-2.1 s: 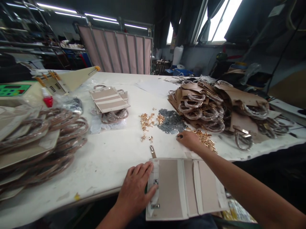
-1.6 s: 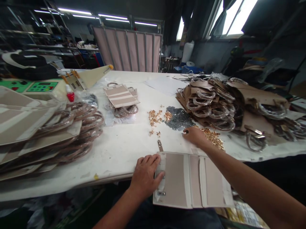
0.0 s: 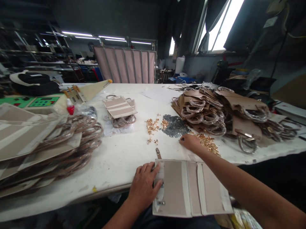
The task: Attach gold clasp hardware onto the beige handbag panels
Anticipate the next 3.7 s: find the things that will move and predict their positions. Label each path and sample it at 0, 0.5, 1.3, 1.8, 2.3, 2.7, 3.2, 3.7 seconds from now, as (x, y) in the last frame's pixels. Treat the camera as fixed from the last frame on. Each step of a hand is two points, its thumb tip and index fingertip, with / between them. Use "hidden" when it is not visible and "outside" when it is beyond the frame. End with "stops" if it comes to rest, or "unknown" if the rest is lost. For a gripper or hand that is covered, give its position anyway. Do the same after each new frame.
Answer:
beige handbag panel: (190, 188) (189, 186) (190, 189) (190, 188) (190, 193) (190, 194) (191, 197) (193, 194)
dark metal hand tool: (183, 139) (181, 137) (181, 137) (179, 139) (168, 159) (165, 160) (164, 162) (164, 159)
small gray metal backing plate: hidden hidden hidden (179, 141) (162, 165) (160, 165) (160, 166) (160, 163)
left hand: (158, 179)/(160, 164) (161, 182)/(160, 166) (162, 182)/(161, 166) (162, 183)/(161, 166) (163, 182)/(161, 165) (163, 182)/(160, 164) (162, 176)/(159, 164) (158, 167)/(157, 168)
right hand: (181, 141)/(181, 141) (182, 142)/(181, 142) (182, 143)/(182, 142) (181, 143)/(179, 141) (167, 167)/(163, 168) (164, 166)/(162, 168) (164, 165)/(163, 167) (164, 165)/(163, 165)

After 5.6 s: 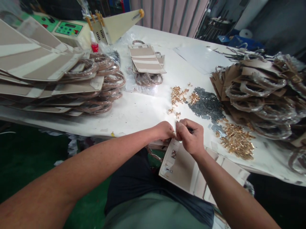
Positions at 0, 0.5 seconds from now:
dark metal hand tool: (190, 130) (198, 130)
right hand: (178, 123)/(182, 135) (188, 121)/(191, 135)

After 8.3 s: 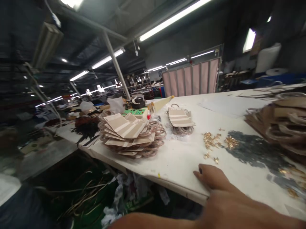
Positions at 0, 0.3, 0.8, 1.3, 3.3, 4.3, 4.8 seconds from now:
beige handbag panel: (125, 126) (125, 126) (125, 125) (124, 127) (129, 170) (195, 198) (195, 194)
dark metal hand tool: (200, 170) (200, 169) (200, 172) (201, 174) hidden hidden outside
right hand: (197, 172)/(201, 175) (197, 172)/(202, 174) (196, 172)/(200, 176) (195, 174)/(200, 179) (162, 226)/(162, 216) (243, 216)/(228, 216) (253, 226)/(246, 215)

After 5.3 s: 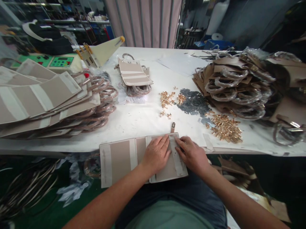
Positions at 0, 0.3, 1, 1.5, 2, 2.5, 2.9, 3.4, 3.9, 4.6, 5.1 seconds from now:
dark metal hand tool: (182, 149) (183, 144) (180, 146) (202, 116) (204, 115) (180, 131) (180, 133) (184, 131) (179, 133) (182, 125) (180, 104)
small gray metal backing plate: hidden hidden hidden hidden (200, 120) (171, 137) (171, 137) (173, 138) (172, 136) (172, 134) hidden
left hand: (170, 150)/(171, 139) (172, 151)/(171, 137) (171, 152)/(172, 137) (169, 151)/(170, 136) (170, 151)/(172, 137) (170, 148)/(171, 137) (169, 146)/(171, 137) (169, 147)/(172, 136) (169, 143)/(174, 136) (169, 137)/(171, 138) (167, 137)/(171, 137)
right hand: (179, 148)/(175, 139) (178, 145)/(175, 137) (177, 146)/(173, 137) (199, 120)/(198, 117) (201, 120)/(201, 119) (173, 136)/(172, 136) (174, 138)/(174, 139) (175, 137)/(175, 137) (175, 137)/(174, 139) (175, 128)/(175, 130) (179, 107)/(178, 105)

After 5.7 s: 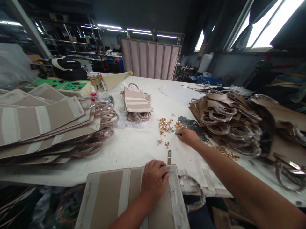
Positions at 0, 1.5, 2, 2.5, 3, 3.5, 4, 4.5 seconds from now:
beige handbag panel: (134, 196) (131, 202) (133, 198) stops
dark metal hand tool: (179, 134) (186, 133) (198, 143) (184, 185) (181, 186) (179, 185) (187, 178) (183, 169)
small gray metal backing plate: hidden hidden (190, 147) (176, 192) (175, 191) (175, 190) (177, 193) (177, 193)
left hand: (166, 174)/(170, 173) (168, 175)/(170, 176) (170, 175)/(171, 176) stops
right hand: (179, 134)/(179, 136) (185, 135)/(184, 136) (190, 148)/(191, 150) (178, 194)/(177, 196) (178, 192)/(175, 195) (178, 189)/(177, 195) (177, 182)/(181, 184) (188, 147)/(195, 159)

